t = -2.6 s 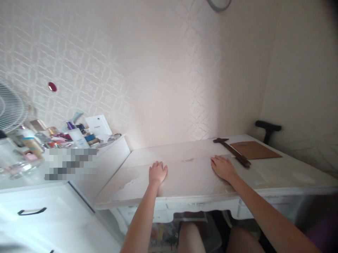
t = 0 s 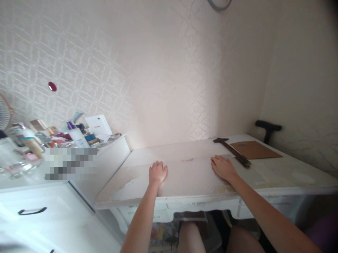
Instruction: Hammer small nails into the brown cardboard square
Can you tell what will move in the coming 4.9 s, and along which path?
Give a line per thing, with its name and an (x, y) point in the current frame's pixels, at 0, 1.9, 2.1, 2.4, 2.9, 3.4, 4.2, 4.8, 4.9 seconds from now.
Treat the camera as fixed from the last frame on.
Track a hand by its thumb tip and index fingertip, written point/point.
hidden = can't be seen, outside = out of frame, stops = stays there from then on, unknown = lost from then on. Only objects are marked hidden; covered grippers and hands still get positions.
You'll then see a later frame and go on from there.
brown cardboard square: (255, 150) (244, 135) (219, 145) (190, 156) (185, 165) stops
small silver nail: hidden hidden hidden hidden hidden hidden (175, 155) (161, 147) (157, 148)
left hand: (165, 166)/(162, 163) (163, 167)/(161, 163) (164, 166)/(161, 163) (164, 167)/(162, 163) (166, 168)/(162, 164) (172, 158)/(172, 152) (174, 157)/(176, 159) (160, 148)/(160, 148) (156, 149)/(157, 149)
right hand: (213, 162)/(211, 160) (259, 136)/(254, 139) unknown

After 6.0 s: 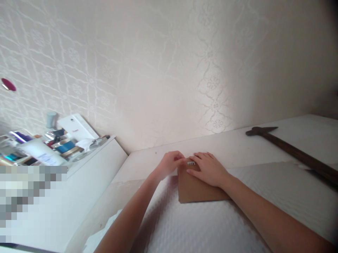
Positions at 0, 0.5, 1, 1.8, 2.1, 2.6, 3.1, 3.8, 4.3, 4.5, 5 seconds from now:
small silver nail: (186, 161) (153, 152) (154, 152) (156, 153) hidden hidden hidden hidden hidden hidden hidden
small silver nail: hidden hidden hidden (178, 151) (156, 153) (156, 153) (156, 155) hidden hidden hidden hidden
small silver nail: hidden hidden hidden hidden hidden hidden (193, 163) (157, 151) stops
small silver nail: hidden hidden hidden hidden hidden hidden hidden (194, 163) (194, 163) (194, 163) (190, 153)
left hand: (184, 160)/(185, 162) (154, 153)/(154, 153) (164, 152)/(166, 151) (178, 151)/(178, 151) (156, 154)/(156, 154) (156, 154)/(157, 151) (193, 165)/(192, 165) (158, 151)/(157, 153) (166, 152)/(166, 153) (190, 160)/(191, 160) (190, 152)/(190, 154)
right hand: (188, 170)/(189, 161) (188, 170)/(189, 160) (188, 170)/(189, 160) (188, 170)/(190, 160) (188, 170)/(190, 160) (188, 170)/(189, 160) (188, 170)/(189, 162) (188, 170)/(190, 160) (188, 170)/(190, 157) (188, 169)/(190, 152) (188, 170)/(190, 152)

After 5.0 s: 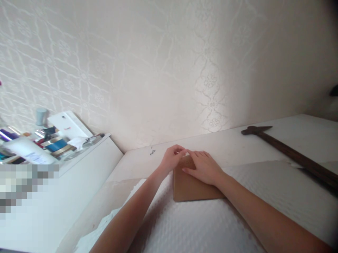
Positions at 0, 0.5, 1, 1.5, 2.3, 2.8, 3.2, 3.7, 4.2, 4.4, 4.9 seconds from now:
brown cardboard square: (196, 181) (196, 181) (197, 177) (169, 182) (109, 189) stops
dark wooden-handled hammer: (287, 150) (287, 150) (287, 150) (287, 150) (155, 169) (133, 171) (134, 176) stops
small silver nail: (186, 152) (156, 150) hidden hidden hidden hidden hidden hidden hidden hidden hidden
left hand: (186, 151)/(186, 153) (156, 151)/(157, 151) (183, 167)/(186, 165) (192, 190)/(183, 180) (125, 191)/(125, 179) (125, 193)/(126, 181) (123, 191)/(125, 182) (170, 163)/(169, 155) (201, 161)/(197, 153) (203, 161)/(198, 153) (203, 161)/(200, 153)
right hand: (184, 168)/(187, 151) (184, 168)/(187, 150) (194, 154)/(191, 145) (269, 152)/(274, 145) (168, 175)/(168, 160) (140, 177)/(142, 171) (151, 171)/(156, 166) (204, 159)/(204, 150) stops

